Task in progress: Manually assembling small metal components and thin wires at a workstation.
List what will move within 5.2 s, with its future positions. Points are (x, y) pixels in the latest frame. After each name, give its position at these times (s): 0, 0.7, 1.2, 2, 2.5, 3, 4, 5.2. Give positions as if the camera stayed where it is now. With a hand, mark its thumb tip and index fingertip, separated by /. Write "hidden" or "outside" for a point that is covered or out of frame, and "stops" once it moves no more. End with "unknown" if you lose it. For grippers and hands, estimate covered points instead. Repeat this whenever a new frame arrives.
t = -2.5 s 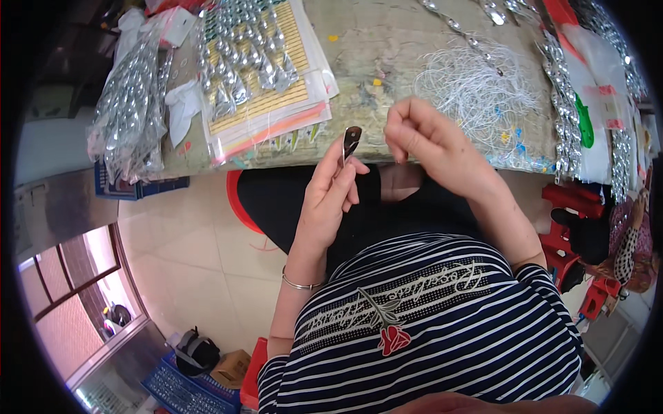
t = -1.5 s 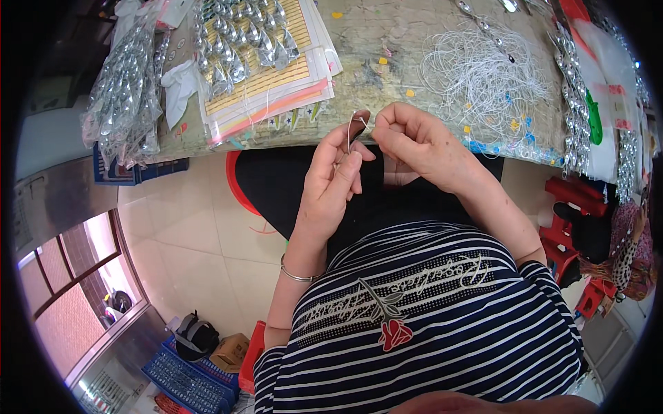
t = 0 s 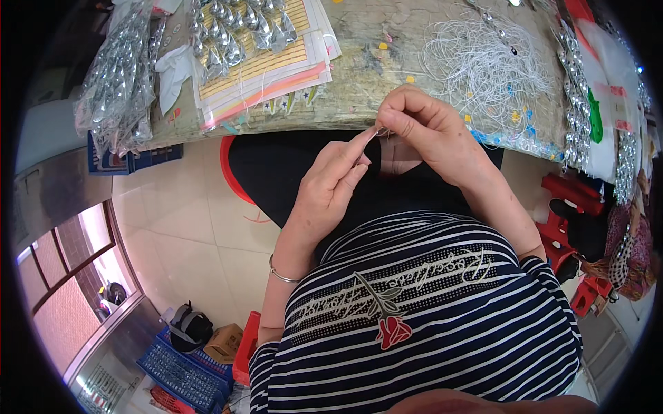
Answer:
twisted silver metal strip: (367, 143) (370, 148) (371, 159) (265, 248) (285, 220) (282, 220) (288, 226) (284, 226)
thin white string: (381, 131) (377, 142) (372, 151) (377, 164) (377, 147) (386, 147) (379, 150) (388, 152)
left hand: (363, 169)/(370, 131) (361, 177)/(371, 141) (365, 164)/(371, 143) (323, 185)/(326, 182) (372, 161)/(376, 157) (368, 170)/(371, 168) (378, 159)/(383, 153) (367, 167)/(369, 160)
right hand: (386, 117)/(380, 123) (381, 130)/(380, 137) (374, 131)/(373, 139) (440, 139)/(435, 137) (388, 145)/(384, 142) (410, 118)/(406, 119) (391, 137)/(386, 144) (412, 140)/(416, 131)

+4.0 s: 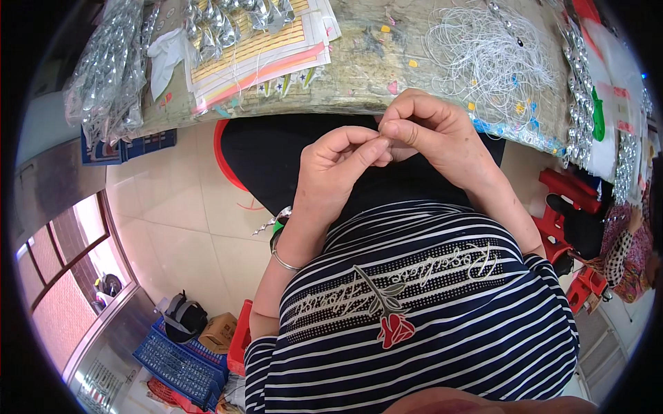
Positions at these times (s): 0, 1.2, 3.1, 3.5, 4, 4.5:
left hand: (378, 144)/(383, 138) (366, 152)/(368, 145) (365, 141)/(368, 135) (369, 146)/(373, 144) (360, 143)/(363, 139) (370, 149)/(371, 151)
right hand: (393, 122)/(387, 129) (415, 125)/(419, 116) (381, 158)/(378, 147) (390, 136)/(393, 137) (383, 134)/(386, 135) (375, 131)/(376, 127)

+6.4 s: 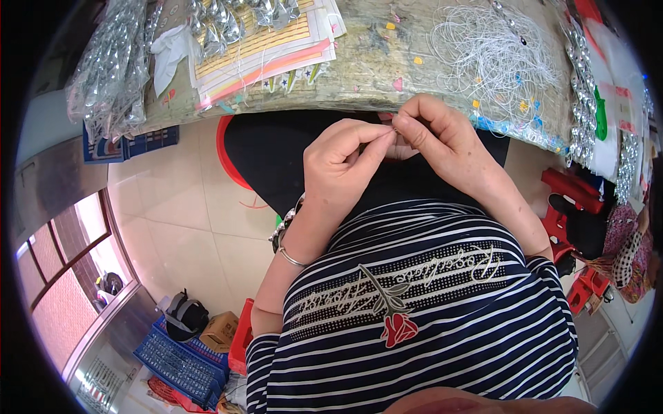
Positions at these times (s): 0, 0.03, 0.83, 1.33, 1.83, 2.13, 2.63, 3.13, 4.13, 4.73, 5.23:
thin white string: (394, 128) (394, 128) (391, 132) (392, 132) (393, 130) (392, 133) (410, 125) (386, 127) (382, 129) (378, 128) (375, 132)
left hand: (387, 137)/(390, 128) (386, 138)/(389, 130) (382, 142)/(386, 137) (384, 143)/(389, 137) (382, 142)/(384, 139) (386, 145)/(389, 141) (380, 147)/(384, 139) (377, 139)/(380, 134) (377, 139)/(381, 142) (375, 142)/(381, 143) (374, 144)/(375, 142)
right hand: (399, 122)/(401, 128) (399, 121)/(401, 128) (402, 131)/(388, 125) (402, 128)/(396, 129) (406, 135)/(391, 124) (403, 134)/(400, 127) (441, 101)/(433, 114) (406, 134)/(401, 136) (396, 127)/(396, 125) (391, 117)/(381, 112) (391, 139)/(391, 132)

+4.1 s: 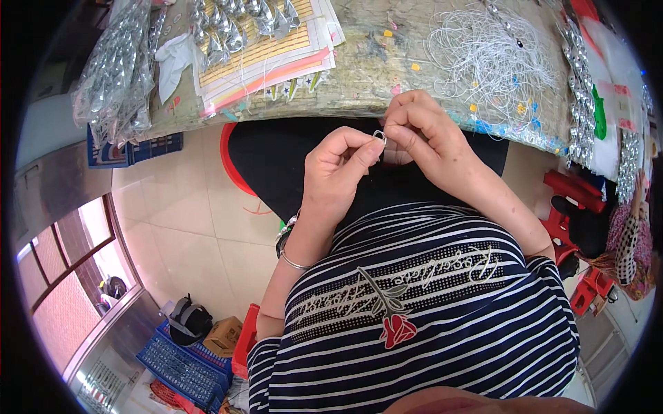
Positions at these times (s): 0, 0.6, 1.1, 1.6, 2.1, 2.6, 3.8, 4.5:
twisted silver metal strip: (292, 221) (290, 223) (292, 220) (296, 212) (291, 217) (291, 219) (285, 241) hidden
right hand: (394, 133)/(394, 132) (388, 123)/(378, 119) (389, 145)/(388, 138) (393, 143)/(391, 135) (385, 143)/(388, 139) (384, 144)/(382, 141) (385, 142)/(388, 139) (387, 147)/(391, 144)

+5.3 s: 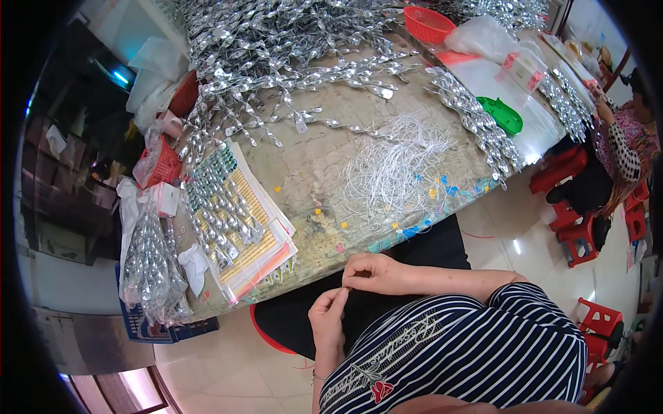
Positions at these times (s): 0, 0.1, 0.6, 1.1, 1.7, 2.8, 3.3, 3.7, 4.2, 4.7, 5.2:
thin white string: (345, 288) (344, 287) (345, 295) (349, 303) (361, 306) (368, 308) (367, 303) (363, 306) (369, 311) (388, 313) (349, 279)
left hand: (343, 291)/(344, 290) (342, 291)/(342, 290) (342, 293)/(343, 294) (348, 303)/(350, 308) (359, 310)/(363, 308) (367, 310)/(369, 306) (365, 308)/(367, 306) (361, 311)/(363, 309) (366, 316)/(367, 312) (373, 323)/(376, 322) (350, 293)/(352, 288)
right hand: (349, 285)/(349, 284) (349, 285)/(349, 284) (346, 300)/(346, 295) (357, 309)/(353, 303) (367, 306)/(367, 303) (371, 312)/(373, 305) (369, 302)/(368, 298) (365, 307)/(366, 304) (371, 313)/(373, 310) (397, 308)/(401, 307) (352, 272)/(354, 273)

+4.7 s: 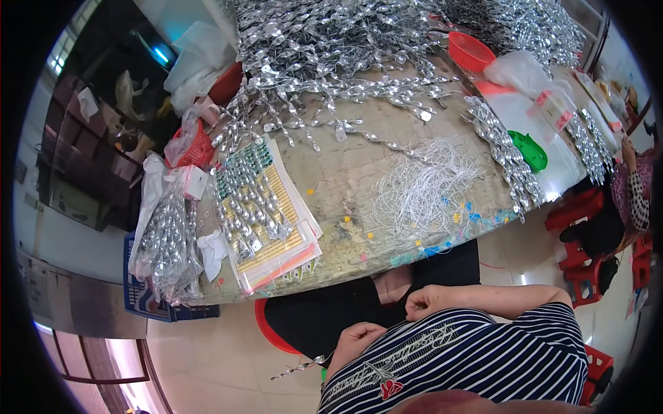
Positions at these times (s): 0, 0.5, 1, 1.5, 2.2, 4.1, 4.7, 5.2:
twisted silver metal strip: (309, 363) (316, 367) (331, 340) (349, 305) (510, 145) hidden hidden hidden
thin white string: (396, 324) (366, 286) (349, 266) hidden hidden hidden hidden hidden
twisted silver metal strip: (331, 108) (331, 108) (331, 108) (331, 108) (331, 108) (312, 245) (327, 350) (339, 328)
left hand: (380, 332)/(383, 331) (365, 299)/(367, 295) (350, 280)/(353, 272) (313, 253)/(317, 244) (350, 315)/(351, 310) (344, 314)/(344, 304) (380, 314)/(375, 293) (362, 312)/(364, 303)
right hand: (406, 320)/(410, 320) (371, 279)/(373, 281) (365, 315)/(353, 297) (358, 297)/(352, 291) (499, 105)/(496, 104) (363, 247)/(360, 247) (378, 316)/(377, 312) (375, 179)/(377, 174)

